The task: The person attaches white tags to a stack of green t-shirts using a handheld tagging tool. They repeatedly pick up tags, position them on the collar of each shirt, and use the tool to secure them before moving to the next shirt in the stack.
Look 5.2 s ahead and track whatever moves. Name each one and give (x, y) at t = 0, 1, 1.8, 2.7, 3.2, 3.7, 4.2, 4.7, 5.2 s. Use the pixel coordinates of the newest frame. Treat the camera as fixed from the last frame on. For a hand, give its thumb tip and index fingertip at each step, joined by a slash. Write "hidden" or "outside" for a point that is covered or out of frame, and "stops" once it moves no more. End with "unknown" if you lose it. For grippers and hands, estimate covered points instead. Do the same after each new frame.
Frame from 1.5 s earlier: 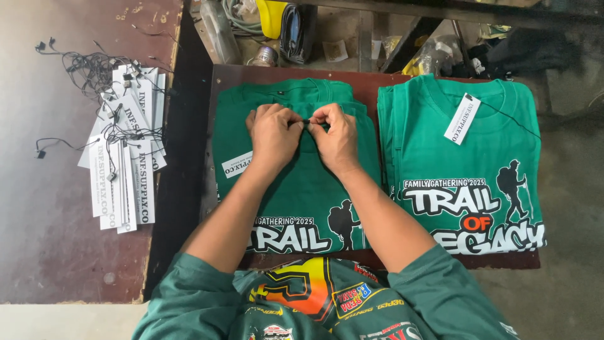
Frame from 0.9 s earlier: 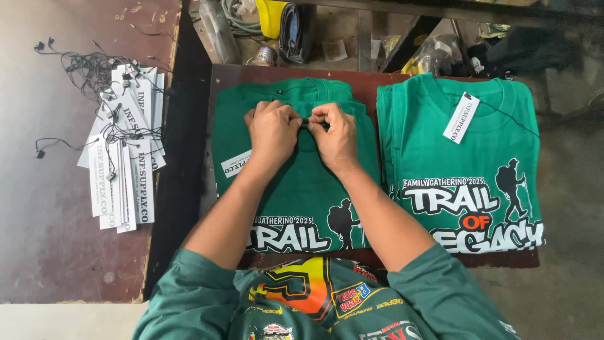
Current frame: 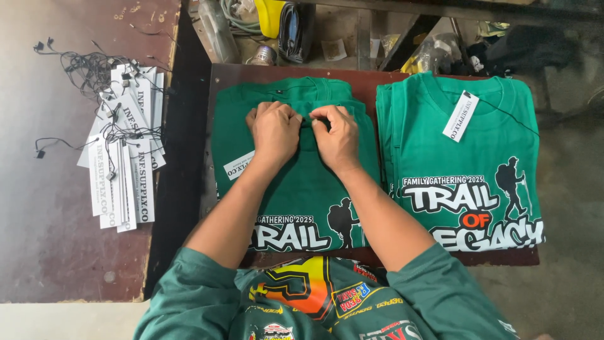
white hang tag with black string: (240, 165) (240, 165) (240, 165) (240, 165) (240, 165) (240, 165) (295, 128) (287, 139) (284, 143)
left hand: (297, 119)/(294, 122) (300, 122)/(296, 122) (298, 124)/(295, 123) (297, 120)/(291, 123) (301, 122)/(296, 120) (303, 120)/(297, 117) (296, 139)/(291, 122) (299, 109)/(301, 108) (309, 109)/(310, 108)
right hand: (312, 122)/(313, 118) (310, 124)/(311, 122) (310, 123)/(311, 122) (310, 122)/(311, 121) (309, 122)/(311, 121) (315, 117)/(315, 121) (404, 124)/(402, 128) stops

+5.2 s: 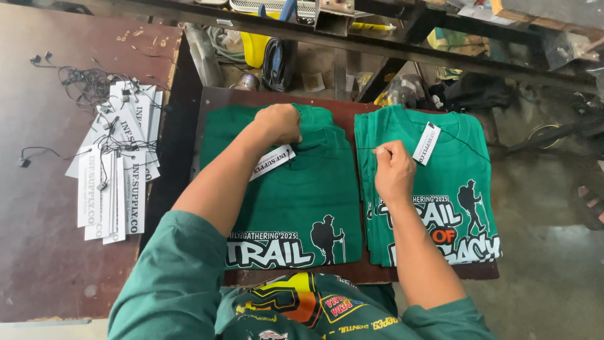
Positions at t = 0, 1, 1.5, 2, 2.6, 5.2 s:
green printed t-shirt: (289, 196) (280, 194) (281, 193) (282, 191) (286, 189) (436, 185)
white hang tag with black string: (272, 161) (445, 161) stops
left hand: (294, 132)/(294, 131) (334, 249)/(337, 235) (326, 236)/(327, 229) (313, 262)/(328, 232) (252, 257)/(277, 229) outside/(266, 316)
right hand: (381, 148)/(381, 153) (356, 200)/(358, 199) (387, 179)/(377, 157) (325, 184)/(340, 151) (342, 172)/(348, 143) (243, 164)/(239, 142)

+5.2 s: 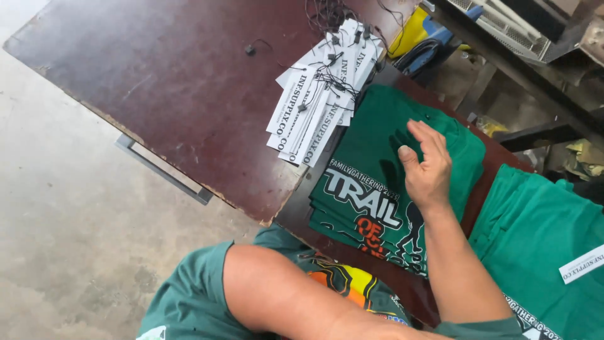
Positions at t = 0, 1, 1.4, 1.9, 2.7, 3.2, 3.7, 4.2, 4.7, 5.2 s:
white hang tag with black string: (299, 69) (290, 71) (279, 51) (373, 59) (406, 191) (401, 192) (395, 198) (398, 196) (409, 216) (407, 207)
left hand: outside (287, 81)/(274, 58) (278, 59)/(271, 50) (374, 62)/(360, 67) (413, 186)/(407, 181) (414, 180)/(411, 180) (413, 186)/(407, 184) (415, 185)/(411, 185) (422, 207)/(418, 204) (423, 198)/(420, 195)
right hand: (400, 150)/(407, 129) (372, 137)/(375, 117) (383, 148)/(384, 130) (415, 166)/(423, 138) (448, 198)/(443, 191) (458, 185)/(465, 177) (405, 180)/(407, 179) (431, 195)/(427, 196) (421, 211)/(419, 208) (445, 211)/(437, 200)

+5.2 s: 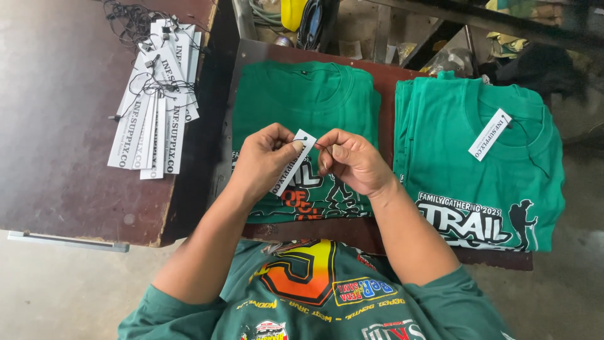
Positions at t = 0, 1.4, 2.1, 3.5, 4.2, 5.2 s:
white hang tag with black string: (293, 163) (285, 137) hidden hidden hidden (275, 145)
left hand: (300, 149)/(298, 147) (297, 135)/(281, 108) (313, 112)/(311, 112) (292, 67)/(289, 66) (297, 73)/(295, 71) (294, 71)/(296, 69)
right hand: (328, 151)/(321, 144) (344, 118)/(334, 115) (318, 99)/(314, 95) (307, 62)/(313, 69) (310, 70)/(314, 63) (312, 79)/(313, 78)

